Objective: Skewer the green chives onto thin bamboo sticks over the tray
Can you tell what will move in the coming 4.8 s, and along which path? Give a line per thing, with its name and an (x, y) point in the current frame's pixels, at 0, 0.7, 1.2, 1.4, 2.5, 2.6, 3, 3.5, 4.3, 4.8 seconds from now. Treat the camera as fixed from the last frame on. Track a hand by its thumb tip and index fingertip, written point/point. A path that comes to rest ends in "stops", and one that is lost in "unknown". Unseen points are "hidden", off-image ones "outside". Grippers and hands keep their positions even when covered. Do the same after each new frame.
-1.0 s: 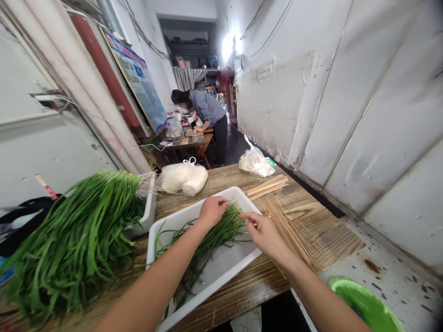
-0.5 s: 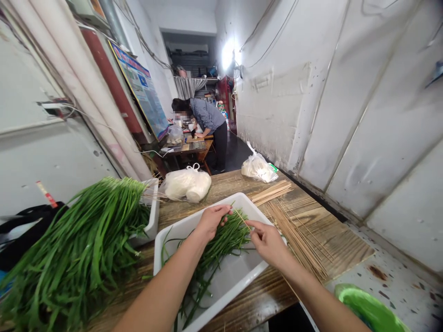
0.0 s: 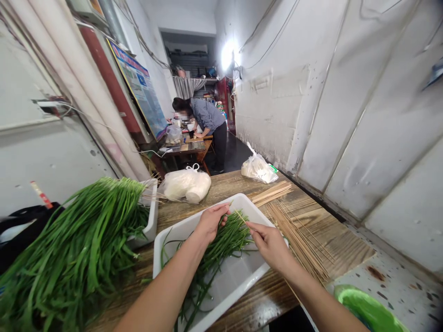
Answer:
thin bamboo skewer: (248, 226) (249, 226) (255, 228) (256, 229) (258, 237) (258, 237) (258, 237) (258, 236) (307, 211) (284, 248)
small bunch of green chives: (212, 242) (213, 242) (226, 241) (227, 245) (230, 253) (230, 254) (230, 254) (229, 254) (270, 226) (258, 280)
left hand: (232, 207)/(232, 207) (233, 209)/(232, 208) (232, 212)/(235, 212) (229, 219)/(231, 220) (243, 215)/(244, 218) (243, 214)/(243, 216) (243, 214)/(242, 217) (243, 215)/(243, 216) (260, 253)/(255, 263) (214, 247)/(214, 242)
right hand: (251, 230)/(241, 222) (252, 231)/(242, 224) (253, 227)/(249, 227) (253, 230)/(249, 225) (262, 244)/(257, 254) (262, 244)/(257, 254) (262, 244)/(258, 254) (261, 244)/(259, 255) (309, 229)/(305, 217) (287, 258)/(277, 249)

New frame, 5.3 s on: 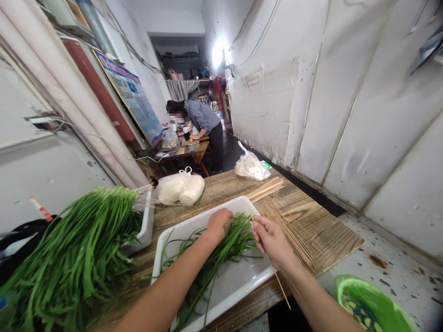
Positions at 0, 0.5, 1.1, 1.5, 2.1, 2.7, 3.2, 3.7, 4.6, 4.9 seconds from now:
thin bamboo skewer: (256, 227) (249, 225) (247, 226) (247, 226) (247, 225) (256, 222) (268, 216) (269, 230) (253, 228) (254, 228)
small bunch of green chives: (223, 255) (227, 264) (225, 264) (225, 265) (226, 264) (230, 256) (237, 248) (238, 257) (239, 261) (238, 261)
left hand: (233, 221)/(234, 225) (234, 207)/(235, 208) (232, 206)/(232, 208) (233, 207)/(232, 209) (233, 206)/(232, 210) (239, 217)/(244, 216) (233, 222)/(239, 226) (233, 216)/(234, 219) (242, 209)/(243, 207) (242, 208)/(240, 205)
right hand: (252, 222)/(251, 229) (246, 229)/(251, 240) (246, 229)/(250, 242) (246, 229)/(251, 241) (247, 230)/(252, 242) (253, 224)/(248, 217) (268, 226)/(264, 217) (268, 239)/(264, 229) (255, 234)/(246, 230) (255, 235)/(247, 231)

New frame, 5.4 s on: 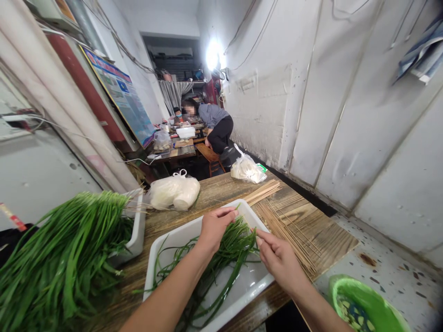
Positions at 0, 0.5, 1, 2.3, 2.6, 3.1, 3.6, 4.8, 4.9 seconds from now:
thin bamboo skewer: (254, 232) (254, 233) (254, 232) (272, 232) (271, 243) (272, 250) (272, 247) (262, 241) (262, 240)
small bunch of green chives: (237, 268) (236, 269) (236, 269) (246, 262) (242, 273) (239, 278) (240, 278) (241, 273) (241, 272)
left hand: (239, 212)/(237, 209) (239, 212)/(237, 209) (239, 212)/(237, 209) (250, 277)/(247, 292) (221, 310)/(232, 282) (226, 247)/(220, 250) (238, 228)/(242, 225) (247, 219)/(246, 219) (247, 219)/(246, 219)
right hand: (256, 239)/(246, 235) (256, 239)/(246, 233) (256, 239)/(246, 233) (273, 235)/(262, 231) (270, 255)/(266, 239) (272, 262)/(265, 245) (272, 257)/(265, 242) (263, 250)/(253, 243) (263, 250)/(254, 244)

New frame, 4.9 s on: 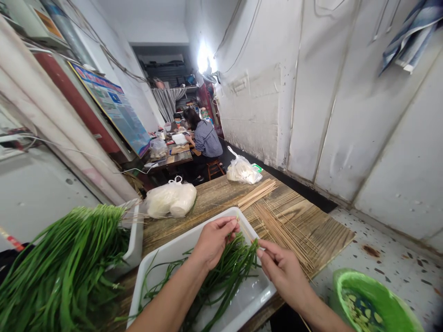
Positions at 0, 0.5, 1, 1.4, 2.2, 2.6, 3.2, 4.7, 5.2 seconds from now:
left hand: (240, 221)/(240, 222) (239, 222)/(239, 222) (239, 222)/(239, 223) (249, 233)/(251, 230) (233, 234)/(236, 236) (236, 236)/(237, 238) (235, 224)/(236, 219) stops
right hand: (256, 251)/(248, 246) (256, 250)/(248, 246) (255, 252)/(247, 250) (259, 248)/(253, 235) (261, 252)/(255, 241) (260, 251)/(254, 240) (255, 252)/(247, 248) stops

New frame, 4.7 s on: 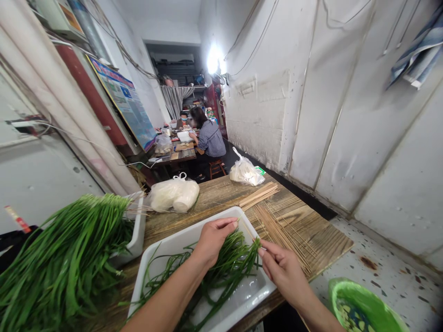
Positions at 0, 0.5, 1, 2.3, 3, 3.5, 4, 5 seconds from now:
left hand: (240, 223)/(239, 219) (239, 224)/(238, 219) (239, 221)/(238, 218) (239, 223)/(239, 220) (249, 244)/(255, 240) (236, 236)/(238, 240) (229, 227)/(230, 231) (240, 223)/(241, 221)
right hand: (258, 250)/(249, 244) (258, 250)/(249, 245) (258, 250)/(248, 244) (257, 250)/(248, 246) (261, 245)/(252, 234) (261, 255)/(255, 240) (260, 252)/(254, 239) (259, 251)/(249, 243)

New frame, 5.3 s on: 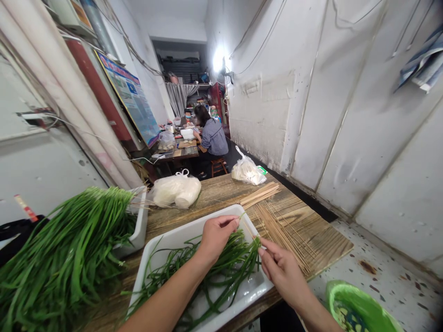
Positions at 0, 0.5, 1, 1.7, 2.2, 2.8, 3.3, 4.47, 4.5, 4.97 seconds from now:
left hand: (240, 220)/(240, 218) (241, 221)/(242, 219) (245, 234)/(249, 234) (219, 234)/(219, 237) (223, 239)/(227, 241) (231, 228)/(230, 231) (234, 223)/(233, 230) (231, 204)/(231, 209) (228, 205)/(228, 210) (211, 222)/(211, 223)
right hand: (258, 247)/(248, 240) (258, 248)/(249, 240) (261, 249)/(252, 237) (260, 250)/(254, 237) (260, 251)/(253, 237) (260, 250)/(252, 239) (261, 248)/(252, 238) (260, 248)/(252, 237) (260, 248)/(253, 237) (261, 249)/(257, 236)

